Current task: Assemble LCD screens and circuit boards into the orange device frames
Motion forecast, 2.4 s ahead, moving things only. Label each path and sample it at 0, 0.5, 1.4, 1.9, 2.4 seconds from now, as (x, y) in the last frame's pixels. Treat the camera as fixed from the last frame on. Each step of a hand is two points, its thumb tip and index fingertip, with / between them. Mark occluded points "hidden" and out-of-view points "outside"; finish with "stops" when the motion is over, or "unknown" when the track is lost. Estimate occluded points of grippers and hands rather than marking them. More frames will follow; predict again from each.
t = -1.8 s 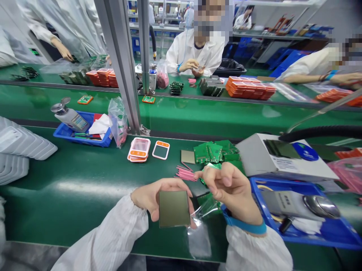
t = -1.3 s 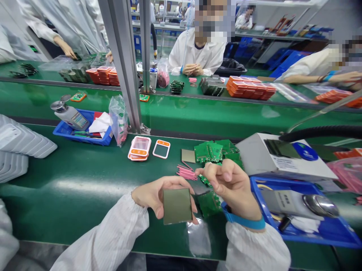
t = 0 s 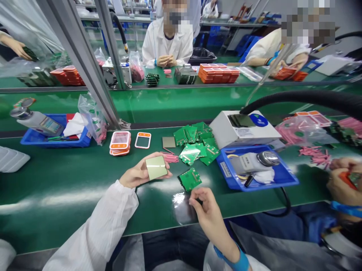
LCD screen with white back: (157, 167) (156, 167) (158, 169) (169, 170) (183, 170)
right hand: (191, 197)/(194, 196) (192, 200)/(191, 202) (179, 232)/(171, 215) (205, 232)/(165, 172) (201, 171)/(174, 157)

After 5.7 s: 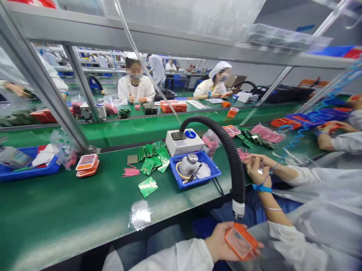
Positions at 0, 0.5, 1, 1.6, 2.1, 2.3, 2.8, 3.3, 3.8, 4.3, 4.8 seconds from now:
LCD screen with white back: hidden hidden (176, 203) (129, 195) (129, 198) (126, 197) (123, 201) (127, 209) (131, 209) (112, 206) (106, 206)
orange device frame: (241, 241) (197, 232) (121, 218) (122, 204) (122, 202) (123, 202) (122, 201) (128, 208) (134, 206) (113, 204) (106, 204)

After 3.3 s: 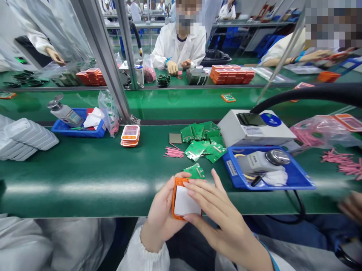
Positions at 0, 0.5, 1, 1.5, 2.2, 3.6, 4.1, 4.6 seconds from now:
LCD screen with white back: (187, 202) (189, 201) (160, 187) (150, 182) (152, 186) (154, 220) (172, 228) (178, 233)
orange device frame: (186, 199) (190, 197) (160, 183) (150, 179) (151, 183) (154, 216) (172, 223) (178, 228)
left hand: (177, 176)/(187, 176) (178, 174)/(192, 174) (165, 181)/(161, 167) (154, 176)/(149, 165) (155, 180)/(149, 168) (158, 217)/(151, 193) (176, 228)/(169, 197) (188, 230)/(177, 190)
right hand: (188, 212)/(184, 191) (192, 214)/(186, 194) (209, 174)/(206, 170) (181, 166)/(178, 166) (177, 141)/(176, 144) unknown

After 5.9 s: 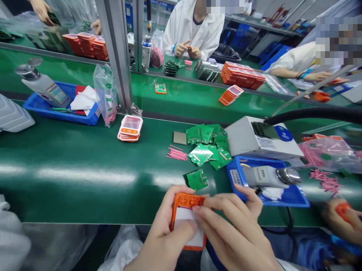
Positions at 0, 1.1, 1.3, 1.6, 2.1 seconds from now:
LCD screen with white back: (188, 227) (189, 226) (189, 227) (180, 215) (177, 196)
orange device frame: (188, 221) (189, 220) (189, 221) (181, 211) (179, 192)
pink connector strip: (191, 209) (209, 210) (205, 210) (200, 202) hidden
left hand: (195, 221)/(192, 196) (189, 197)/(192, 192) (190, 199)/(194, 194) (195, 196)/(188, 187) (201, 186)/(185, 171)
right hand: (206, 210)/(197, 215) (219, 213)/(215, 220) (217, 213)/(213, 222) (211, 214)/(202, 214) (204, 201)/(200, 200)

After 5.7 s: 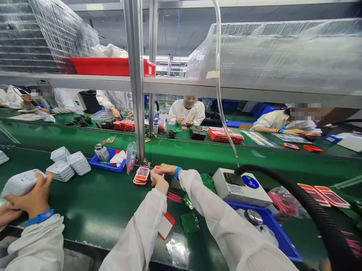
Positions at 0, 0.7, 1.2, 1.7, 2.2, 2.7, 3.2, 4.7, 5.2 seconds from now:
LCD screen with white back: (164, 227) (164, 227) (166, 223) (173, 221) (167, 232) (170, 238) (174, 246) hidden hidden
orange device frame: (166, 225) (166, 225) (167, 222) (174, 218) (167, 228) (170, 234) (174, 241) (179, 240) (179, 242)
green circuit board: (189, 222) (189, 222) (189, 222) (189, 222) (189, 222) (194, 222) (196, 236) (181, 248) (181, 249)
right hand: (153, 169)/(153, 170) (154, 159)/(154, 158) (207, 191)/(206, 185) (187, 211)/(181, 206) (178, 219)/(172, 212) (187, 221)/(199, 205) (198, 241)/(202, 211) (182, 265)/(181, 227) (181, 261)/(179, 233)

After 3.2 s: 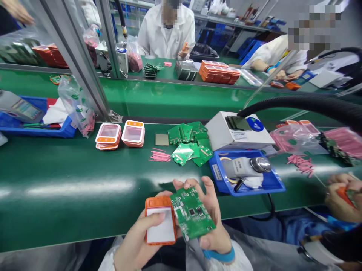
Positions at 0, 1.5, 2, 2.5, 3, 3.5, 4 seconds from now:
orange device frame: (160, 221) (169, 235) (168, 231) (165, 218) (168, 214) (172, 211) (173, 211)
green circuit board: (192, 213) (171, 235) (171, 231) (167, 217) (169, 213) (173, 211) (174, 212)
left hand: (165, 213)/(166, 186) (167, 241)/(175, 195) (169, 240)/(174, 192) (165, 217)/(170, 190) (162, 202)/(169, 197) (171, 201)/(174, 189) (170, 203)/(174, 188)
right hand: (207, 244)/(202, 179) (175, 262)/(173, 221) (174, 255)/(168, 221) (164, 237)/(161, 214) (169, 230)/(166, 208) (171, 229)/(168, 204) (172, 238)/(172, 204)

